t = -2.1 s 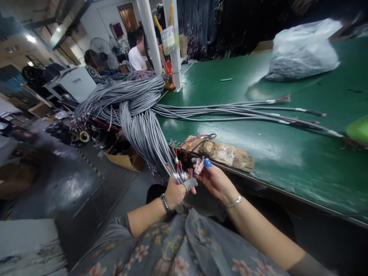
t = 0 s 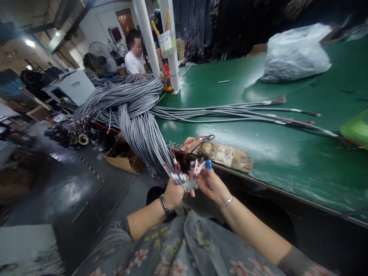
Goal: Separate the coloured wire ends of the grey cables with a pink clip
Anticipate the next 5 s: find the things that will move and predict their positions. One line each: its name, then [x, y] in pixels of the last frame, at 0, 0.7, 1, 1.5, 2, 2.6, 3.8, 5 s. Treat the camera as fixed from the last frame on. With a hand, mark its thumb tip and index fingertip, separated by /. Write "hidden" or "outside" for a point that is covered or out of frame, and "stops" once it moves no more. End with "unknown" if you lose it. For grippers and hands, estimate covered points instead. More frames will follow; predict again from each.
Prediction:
bunch of grey cables with coloured wire ends: [180, 179] [180, 182] [186, 185] [158, 195] [173, 205] [164, 193] [141, 174] [187, 187]
left hand: [196, 180]/[194, 193] [198, 189]/[197, 192] [197, 195]/[195, 190] [171, 195]/[178, 190] [186, 203]/[181, 201] [178, 190]/[183, 193] [147, 174]/[159, 164] [195, 200]/[184, 200]
right hand: [205, 160]/[194, 165] [204, 179]/[199, 180] [191, 191]/[188, 188] [201, 199]/[197, 200] [186, 198]/[186, 199] [183, 196]/[177, 198] [175, 193]/[173, 197] [192, 191]/[194, 190]

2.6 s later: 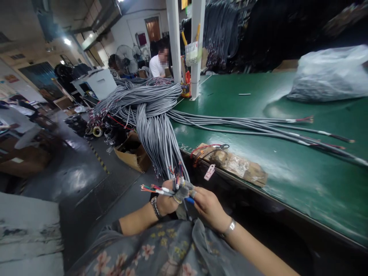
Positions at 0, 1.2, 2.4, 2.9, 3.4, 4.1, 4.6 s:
bunch of grey cables with coloured wire ends: [171, 190] [152, 169] [194, 189] [191, 185] [195, 186] [193, 186] [181, 175]
left hand: [187, 189]/[190, 193] [159, 169]/[170, 163] [201, 203]/[189, 201] [206, 194]/[194, 196] [205, 199]/[196, 199] [202, 203]/[194, 200] [200, 181]/[191, 190]
right hand: [189, 197]/[183, 198] [181, 193]/[178, 197] [200, 193]/[202, 194] [198, 186]/[202, 190] [201, 183]/[203, 188] [195, 191]/[197, 190] [198, 185]/[198, 187]

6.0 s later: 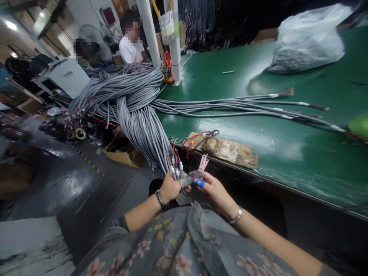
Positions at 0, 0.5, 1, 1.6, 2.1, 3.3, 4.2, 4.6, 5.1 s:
bunch of grey cables with coloured wire ends: [178, 172] [178, 173] [181, 174] [186, 172] [187, 172] [187, 170] [184, 176] [180, 175] [186, 172]
left hand: [197, 178]/[189, 185] [197, 177]/[190, 185] [201, 184]/[190, 189] [209, 181]/[196, 187] [208, 181]/[196, 186] [208, 178]/[197, 184] [206, 179]/[195, 187] [201, 178]/[193, 185] [207, 176]/[197, 184]
right hand: [193, 179]/[192, 177] [194, 178]/[196, 180] [203, 178]/[196, 174] [209, 158]/[202, 168] [206, 154]/[197, 161] [206, 155]/[198, 161] [206, 157]/[199, 160] [205, 157]/[197, 161] [205, 157]/[195, 163]

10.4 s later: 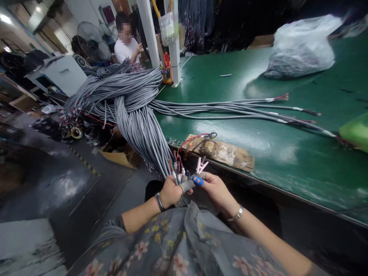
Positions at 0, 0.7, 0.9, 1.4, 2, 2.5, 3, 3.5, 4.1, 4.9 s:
left hand: [198, 181]/[191, 191] [198, 182]/[192, 190] [198, 181]/[191, 190] [194, 178]/[190, 188] [199, 177]/[196, 187] [199, 180]/[194, 191] [199, 177]/[194, 185] [200, 178]/[195, 187] [201, 187]/[192, 192] [203, 188]/[194, 194]
right hand: [193, 179]/[194, 182] [193, 178]/[192, 179] [193, 179]/[192, 179] [195, 177]/[195, 182] [207, 160]/[192, 166] [207, 158]/[196, 164] [207, 160]/[196, 166] [203, 158]/[195, 163] [196, 181]/[194, 182] [193, 180]/[195, 183]

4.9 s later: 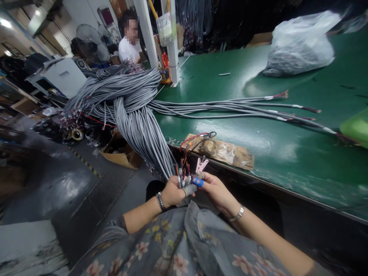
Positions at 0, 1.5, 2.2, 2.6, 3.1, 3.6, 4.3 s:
left hand: [203, 187]/[194, 193] [199, 178]/[195, 188] [200, 177]/[195, 188] [199, 179]/[194, 189] [202, 178]/[195, 190] [200, 179]/[194, 190] [202, 186]/[193, 193]
right hand: [193, 180]/[196, 182] [204, 159]/[193, 164] [204, 160]/[191, 164] [205, 159]/[192, 164] [203, 160]/[193, 162] [204, 160]/[194, 162] [198, 176]/[193, 180]

